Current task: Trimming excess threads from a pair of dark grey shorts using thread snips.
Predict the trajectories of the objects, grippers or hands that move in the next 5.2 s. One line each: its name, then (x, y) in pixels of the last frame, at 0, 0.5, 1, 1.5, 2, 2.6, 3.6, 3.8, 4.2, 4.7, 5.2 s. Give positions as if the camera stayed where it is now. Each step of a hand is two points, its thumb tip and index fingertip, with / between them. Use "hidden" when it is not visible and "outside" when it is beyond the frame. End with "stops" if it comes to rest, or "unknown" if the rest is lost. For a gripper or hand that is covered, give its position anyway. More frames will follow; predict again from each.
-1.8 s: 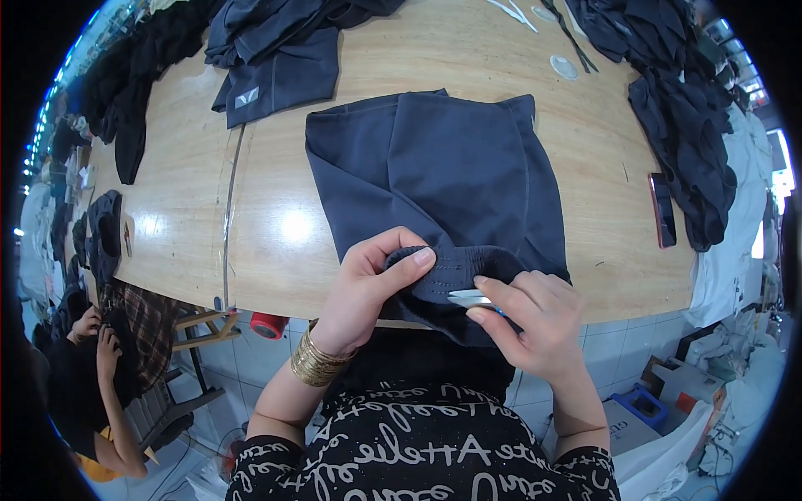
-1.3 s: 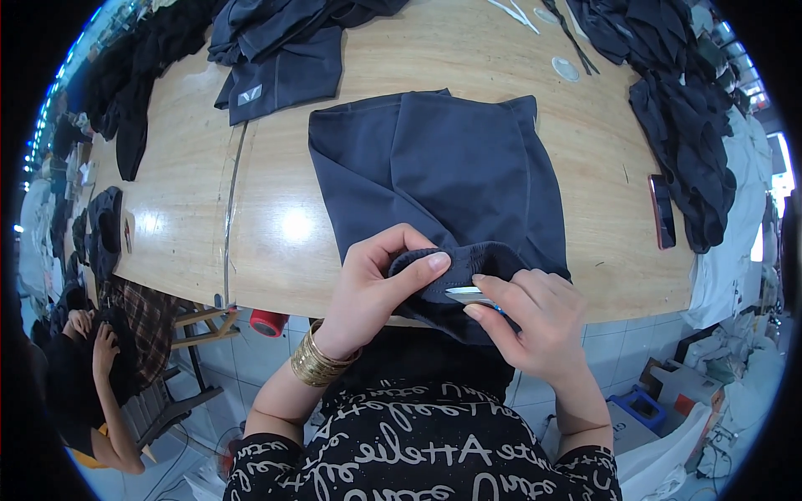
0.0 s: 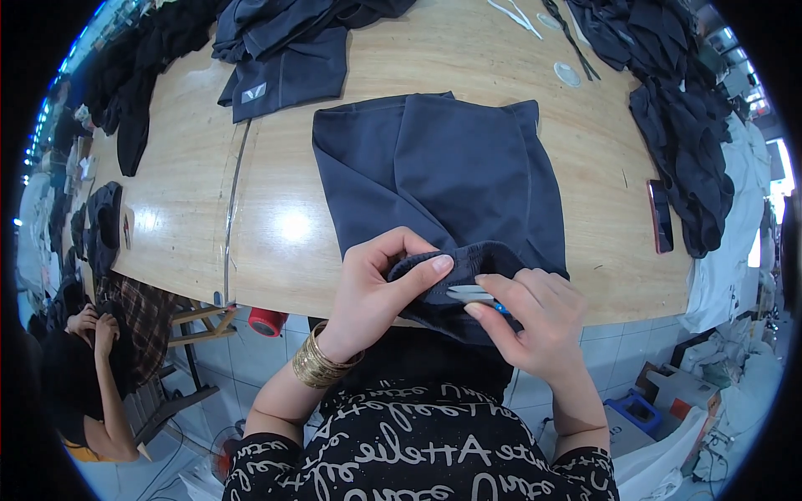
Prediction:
blue-handled thread snips: (482, 297) (503, 281) (516, 294) (480, 286) (496, 287) (489, 286) (508, 291) (499, 305) (501, 300) (490, 294) (512, 299)
left hand: (446, 262)/(440, 264) (439, 261)/(449, 265) (436, 260)/(446, 267) (444, 266)/(446, 274) (443, 261)/(445, 278) (447, 260)/(449, 278) (449, 285)/(449, 266) stops
right hand: (473, 303)/(487, 286) (466, 277)/(481, 260) (484, 271)/(486, 261) (474, 284)/(474, 265) (477, 300)/(498, 276) (473, 296)/(494, 279) (486, 297)/(509, 282) (479, 314)/(501, 297) (484, 306)/(508, 293) (467, 295)/(480, 279) (472, 294)/(481, 286)

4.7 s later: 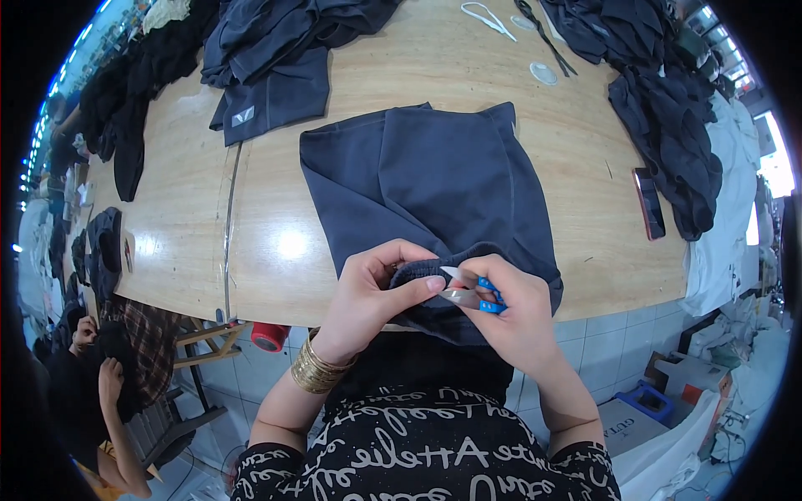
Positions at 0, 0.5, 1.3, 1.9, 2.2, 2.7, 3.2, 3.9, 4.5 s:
dark grey shorts: (430, 208) (431, 206) (425, 207) (421, 208) (420, 209) (411, 215) (404, 226) (411, 217) (421, 212)
blue-handled thread snips: (476, 292) (498, 295) (526, 320) (496, 330) (476, 336) (480, 328) (521, 205) (516, 201) (533, 204)
left hand: (438, 283)/(436, 267) (437, 287)/(438, 268) (363, 270)/(367, 280) (356, 274)/(354, 285) (394, 309)/(415, 272) (285, 279)/(304, 250) (480, 240)/(490, 231) (489, 196)/(487, 193) (495, 179)/(490, 188)
right hand: (455, 295)/(465, 278) (459, 293)/(467, 285) (505, 276)/(511, 277) (478, 286)/(486, 293) (453, 302)/(458, 293) (477, 331)/(474, 314) (511, 200)/(503, 187) (505, 208)/(512, 194) (517, 205)/(527, 204)

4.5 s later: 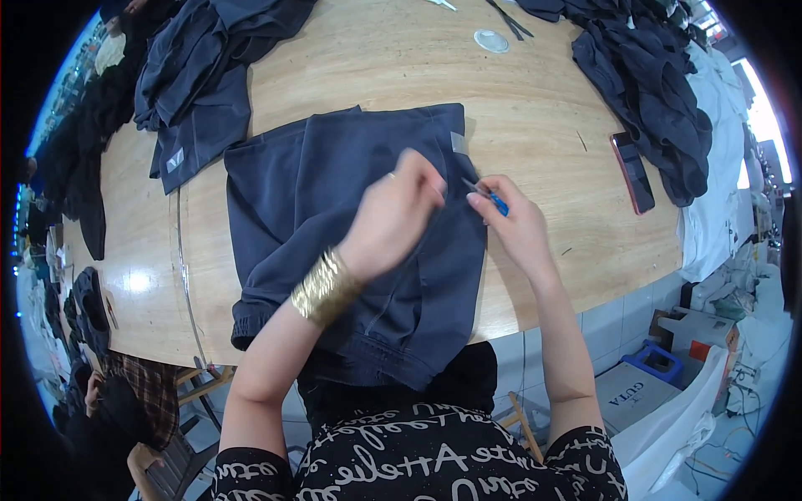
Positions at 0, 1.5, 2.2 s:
dark grey shorts: (353, 235) (335, 241) (347, 230)
blue-handled thread snips: (487, 197) (419, 339) (470, 294)
left hand: (433, 179)/(430, 190) (267, 340)/(268, 319) (402, 394)/(409, 395)
right hand: (467, 201)/(481, 196) (404, 344)/(406, 324) (450, 296)/(455, 285)

